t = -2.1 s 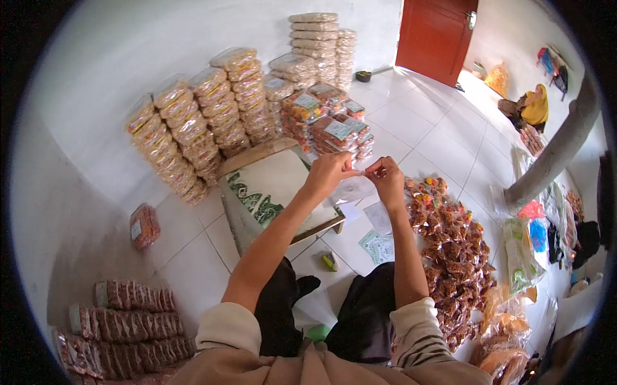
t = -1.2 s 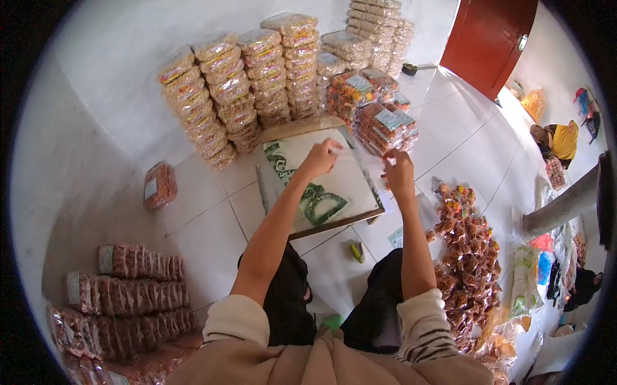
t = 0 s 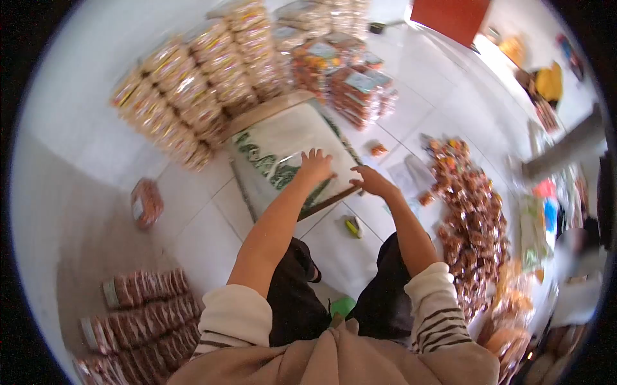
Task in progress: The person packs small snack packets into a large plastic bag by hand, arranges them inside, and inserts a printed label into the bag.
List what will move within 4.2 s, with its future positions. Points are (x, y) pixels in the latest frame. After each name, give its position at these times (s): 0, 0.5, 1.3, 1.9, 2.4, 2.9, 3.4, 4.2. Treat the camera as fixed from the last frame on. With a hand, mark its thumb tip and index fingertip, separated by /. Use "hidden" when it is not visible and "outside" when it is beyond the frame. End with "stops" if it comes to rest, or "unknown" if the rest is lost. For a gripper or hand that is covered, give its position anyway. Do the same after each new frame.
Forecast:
large clear plastic bag: (310, 162) (299, 159) (299, 159) (299, 159) (299, 159) (299, 159) (299, 159) (297, 166)
bunch of small brown snack packets: hidden hidden (456, 248) (487, 223) (462, 181) (368, 160) (342, 184) (315, 175)
left hand: (336, 178)/(329, 157) (486, 222)/(489, 216) (451, 244)/(458, 236) (493, 215)/(495, 216) (460, 159)/(452, 142) (322, 150)/(319, 143) (310, 189)/(305, 186) (305, 177)/(305, 179)
right hand: (349, 183)/(352, 170) (493, 248)/(493, 246) (456, 254)/(464, 249) (493, 221)/(492, 225) (454, 188)/(474, 170) (368, 168)/(376, 150) (337, 190)/(349, 180) (312, 180)/(322, 175)

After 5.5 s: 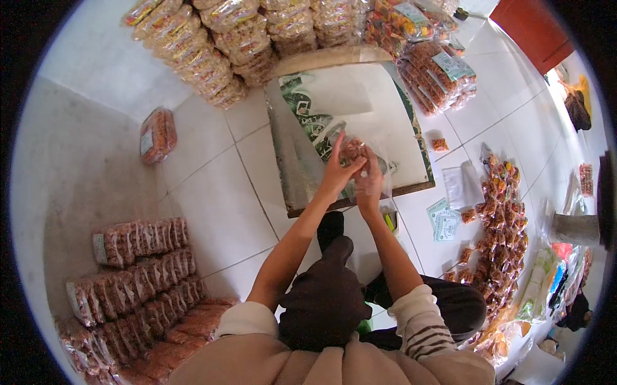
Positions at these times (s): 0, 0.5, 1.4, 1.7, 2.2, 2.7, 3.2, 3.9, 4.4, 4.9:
large clear plastic bag: (357, 149) (345, 152) (345, 148) (348, 148) (353, 149) (353, 146) (351, 141) (363, 145) stops
bunch of small brown snack packets: (354, 152) (346, 133) (338, 133) (340, 132) (354, 127) (352, 124) (353, 112) stops
left hand: (361, 155)/(344, 132) (346, 187)/(349, 161) (347, 143)/(326, 123) (347, 146)/(329, 129) (346, 136)/(338, 129) (344, 122)/(331, 124) (343, 119)/(327, 116) (368, 158)/(357, 138) (502, 249)/(514, 235) (473, 269)/(484, 259)
right hand: (354, 164)/(364, 147) (363, 129)/(351, 118) (349, 140)/(353, 131) (364, 135)/(355, 128) (354, 140)/(364, 131) (357, 137)/(359, 134) (343, 148)/(353, 129) (439, 244)/(437, 235) (509, 304)/(511, 297) (470, 288)/(478, 284)

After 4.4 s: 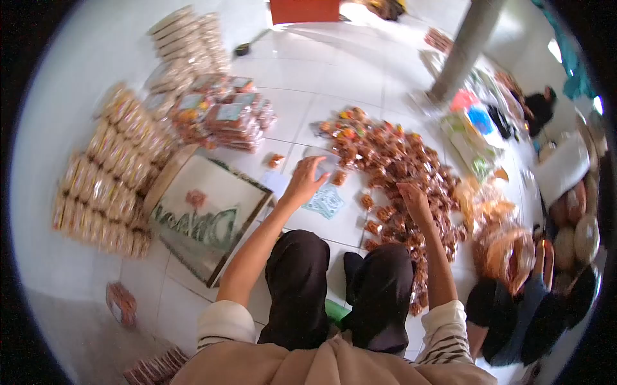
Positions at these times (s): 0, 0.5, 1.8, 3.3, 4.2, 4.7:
bunch of small brown snack packets: hidden (394, 199) (307, 169) (207, 224) (227, 255) (209, 245)
left hand: (328, 175)/(324, 158) (378, 203)/(378, 188) (282, 164)/(292, 154) (211, 221)/(203, 217) (230, 247)/(226, 248) (220, 240)/(217, 242)
right hand: (402, 191)/(399, 185) (392, 215)/(395, 206) (328, 163)/(324, 165) (231, 227)/(232, 207) (243, 250)/(245, 244) (228, 243)/(229, 231)

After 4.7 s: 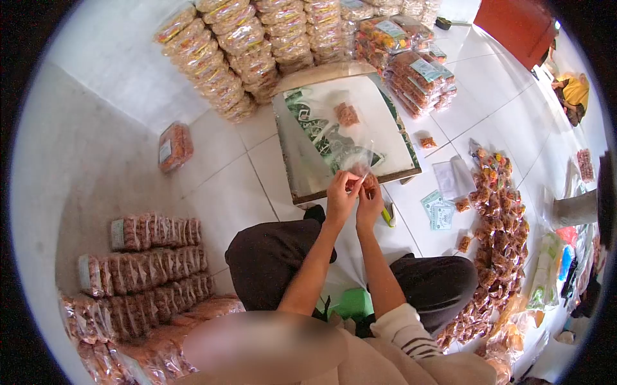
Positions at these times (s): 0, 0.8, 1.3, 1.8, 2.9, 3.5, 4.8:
bunch of small brown snack packets: (346, 115) (346, 115) (346, 127) (342, 119) (360, 120) stops
bunch of small brown snack packets: (361, 181) (368, 180) (349, 147) (342, 129) (342, 119) (350, 121) (350, 121)
left hand: (361, 180)/(356, 179) (365, 178)/(357, 178) (329, 125)/(327, 123) (351, 130)/(331, 114) (340, 144)/(338, 127) (429, 140)/(424, 114) (487, 238)/(484, 231)
right hand: (359, 185)/(369, 176) (363, 185)/(370, 178) (354, 150)/(353, 143) (345, 134)/(350, 120) (351, 142)/(352, 127) (467, 225)/(468, 209) (478, 248)/(485, 248)

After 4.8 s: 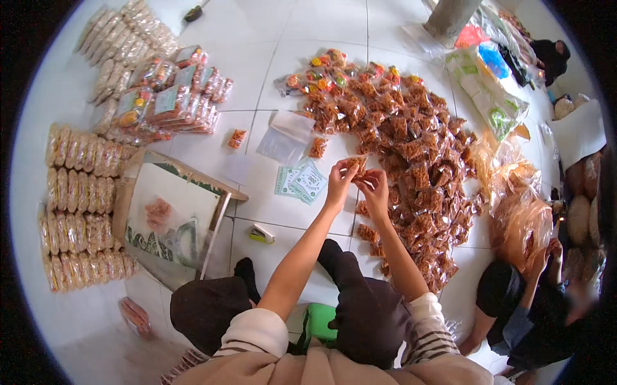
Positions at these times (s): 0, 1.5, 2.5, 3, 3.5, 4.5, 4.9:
large clear plastic bag: (174, 226) (174, 226) (170, 228) (171, 232) (174, 231) (176, 239) (177, 231)
bunch of small brown snack packets: (160, 208) (160, 208) (160, 208) (160, 208) (169, 210) (169, 222) (169, 216)
bunch of small brown snack packets: (155, 217) (155, 217) (155, 217) (155, 217) (158, 220) (155, 236) (154, 235)
bunch of small brown snack packets: (355, 168) (212, 280) (145, 246) (145, 250) (142, 249) (153, 252) (146, 252)
left hand: (354, 165)/(348, 158) (203, 268)/(190, 256) (152, 230)/(155, 225) (158, 238)/(154, 235) (165, 249)/(168, 246) (143, 231)/(139, 231) (150, 214)/(151, 211)
right hand: (357, 182)/(367, 172) (227, 267)/(222, 256) (159, 241)/(156, 233) (161, 244)/(155, 238) (161, 239)/(154, 227) (182, 247)/(185, 229) (166, 229)/(169, 219)

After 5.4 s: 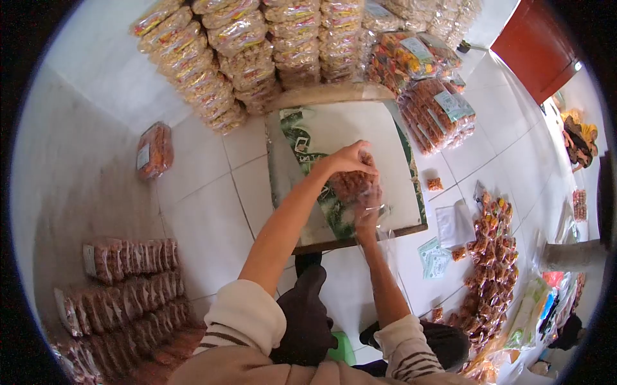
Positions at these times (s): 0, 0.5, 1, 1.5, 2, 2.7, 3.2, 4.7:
large clear plastic bag: (361, 195) (366, 193) (362, 193) (367, 195) (367, 192) (360, 183) stops
bunch of small brown snack packets: (364, 173) (370, 170) (370, 167) (376, 167) (372, 157) stops
bunch of small brown snack packets: (351, 182) (358, 182) (356, 178) (354, 173) (352, 168) (352, 168) (352, 168) (355, 151)
bunch of small brown snack packets: (340, 187) (351, 195) (349, 195) (355, 191) (355, 191) (341, 164) (341, 162) (342, 157)
left hand: (375, 173)/(372, 154) (367, 174)/(374, 157) (364, 171)/(373, 156) (369, 167)/(377, 149) (366, 163)/(370, 139) (349, 174)/(337, 160) (346, 177)/(342, 164) (346, 155)/(337, 146)
right hand: (364, 195)/(375, 178) (369, 191)/(371, 181) (368, 179)/(371, 177) (370, 190)/(383, 175) (369, 189)/(382, 171) (345, 186)/(351, 173) (349, 185)/(348, 170) (346, 168)/(351, 164)

